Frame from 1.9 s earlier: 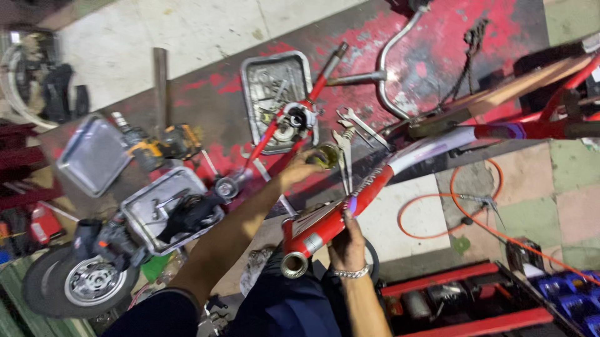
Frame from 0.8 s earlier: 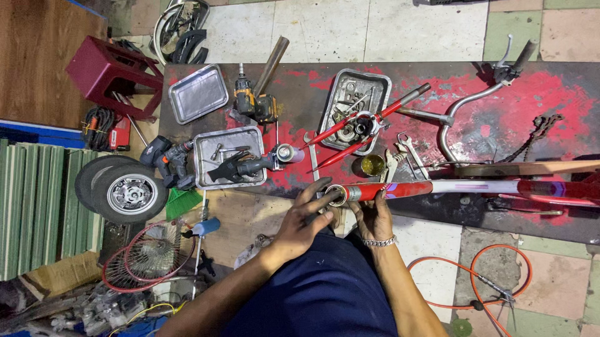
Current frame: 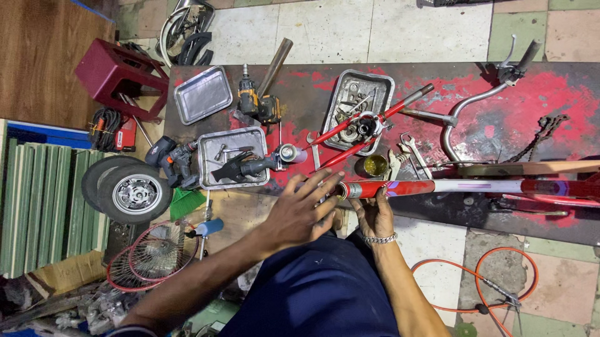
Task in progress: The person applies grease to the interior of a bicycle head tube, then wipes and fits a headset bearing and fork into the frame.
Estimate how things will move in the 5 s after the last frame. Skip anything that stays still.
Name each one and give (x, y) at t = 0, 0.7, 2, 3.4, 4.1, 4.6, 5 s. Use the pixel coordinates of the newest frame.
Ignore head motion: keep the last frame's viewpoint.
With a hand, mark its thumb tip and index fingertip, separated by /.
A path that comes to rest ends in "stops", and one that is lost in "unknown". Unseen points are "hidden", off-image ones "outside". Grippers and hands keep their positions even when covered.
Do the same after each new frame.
left hand: (332, 217)/(334, 198) (329, 221)/(333, 190) (320, 221)/(331, 193) (310, 207)/(333, 185) (313, 212)/(339, 193) (304, 193)/(337, 176) (305, 199)/(333, 185)

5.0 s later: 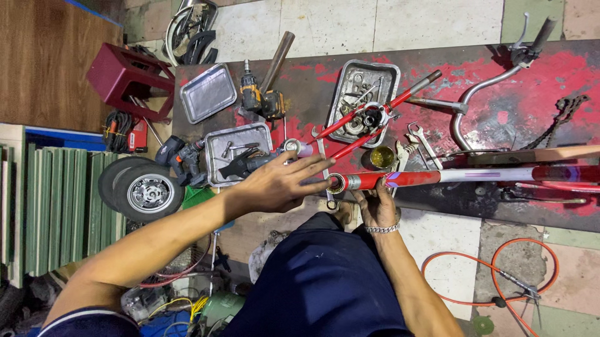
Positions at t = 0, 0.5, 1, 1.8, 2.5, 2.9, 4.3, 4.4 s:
left hand: (302, 197)/(331, 182) (303, 208)/(327, 192) (332, 186)/(331, 175) (305, 197)/(331, 173) (309, 191)/(335, 180) (312, 200)/(335, 183) (350, 217)/(336, 175) (351, 219)/(336, 179)

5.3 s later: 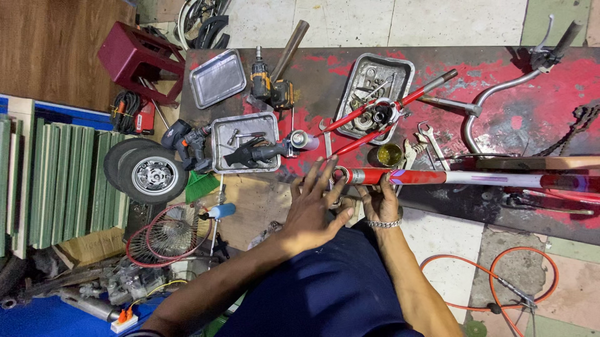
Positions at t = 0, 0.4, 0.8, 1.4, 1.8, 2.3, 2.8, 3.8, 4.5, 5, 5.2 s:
red and white bicycle frame: (478, 178) (478, 180) (476, 178) (477, 170) (471, 142) (476, 132) (477, 132) (468, 155) (475, 169) (465, 162) (463, 159)
left hand: (351, 214)/(343, 180) (323, 206)/(338, 174) (316, 210)/(329, 182) (295, 164)/(318, 164) (353, 152)/(357, 139) (374, 158)/(378, 141) (372, 146)/(375, 145) (320, 154)/(332, 152) (310, 185)/(331, 172) (302, 169)/(309, 152) (308, 174)/(305, 152)
right hand: (389, 175)/(378, 167) (389, 176)/(379, 170) (388, 177)/(379, 170) (390, 174)/(381, 168) (382, 177)/(377, 170) (376, 170)/(378, 165) (375, 169)/(379, 165) (379, 172)/(374, 170) (383, 178)/(378, 179) (381, 169)/(375, 168) (383, 159)/(375, 162)

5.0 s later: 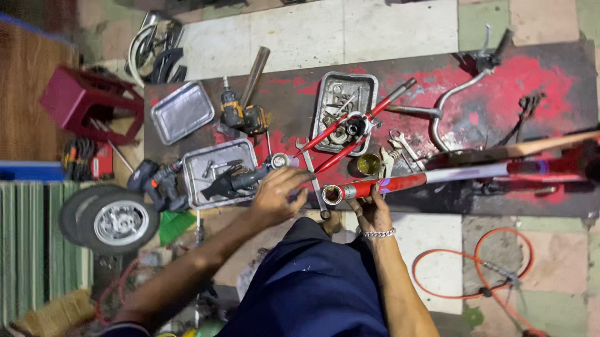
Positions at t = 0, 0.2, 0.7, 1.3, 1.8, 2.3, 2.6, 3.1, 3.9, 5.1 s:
red and white bicycle frame: (456, 173) (453, 171) (469, 152) (475, 148) (477, 146) stops
left hand: (305, 195)/(312, 177) (313, 201)/(308, 177) (375, 179)/(351, 167) (387, 159)/(361, 153) (393, 173)/(352, 163) (394, 169)/(353, 158) (394, 165)/(352, 155) (392, 164)/(352, 157) (387, 180)/(357, 153) (383, 165)/(358, 153)
right hand: (377, 186)/(370, 185) (378, 175)/(369, 179) (387, 151)/(374, 152) (389, 148)/(385, 156) (393, 148)/(379, 149) (395, 146)/(379, 146) (395, 144)/(378, 145) stops

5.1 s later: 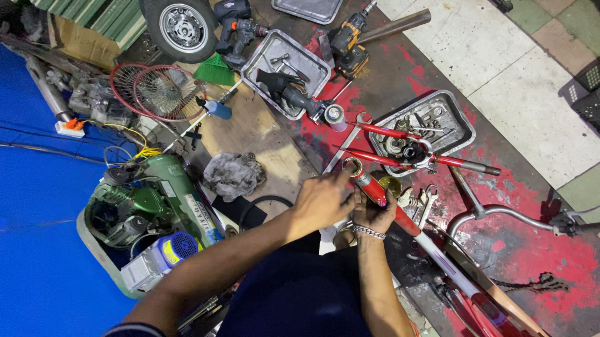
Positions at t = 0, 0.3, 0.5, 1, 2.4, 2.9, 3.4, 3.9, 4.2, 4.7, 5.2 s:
left hand: (354, 198)/(349, 170) (357, 205)/(352, 164) (352, 208)/(351, 172) (349, 209)/(352, 173) (316, 185)/(338, 159) (321, 187)/(351, 165) (325, 176)/(348, 164) (324, 181)/(345, 168) (316, 190)/(331, 175) (340, 152)/(342, 156) (304, 157)/(313, 145)
right hand: (391, 192)/(378, 180) (391, 192)/(381, 179) (391, 191)/(379, 180) (390, 191)/(381, 180) (393, 192)/(385, 182) (393, 193)/(386, 183) (395, 193)/(386, 183) (394, 192)/(388, 182) stops

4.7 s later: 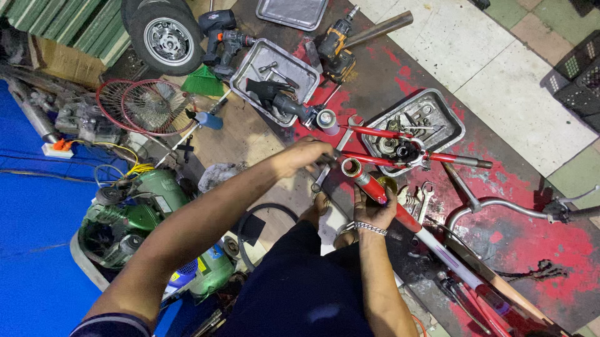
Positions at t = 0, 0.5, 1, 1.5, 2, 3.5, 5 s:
red and white bicycle frame: (441, 254) (441, 258) (462, 231) (449, 228) (438, 232) (400, 303) (406, 274)
red bicycle fork with brake caliper: (411, 152) (411, 152) (411, 152) (408, 154) (387, 128) (286, 168) (311, 173)
left hand: (333, 154)/(336, 158) (298, 161)/(307, 147) (402, 153)/(399, 155) (427, 153)/(403, 153) (390, 129)/(384, 122) (287, 158)/(299, 161) (324, 168)/(321, 183)
right hand: (390, 189)/(384, 179) (392, 192)/(385, 183) (395, 207)/(386, 200) (383, 213)/(377, 205) (394, 215)/(382, 205) (387, 281)/(374, 245) (380, 249)/(371, 226)

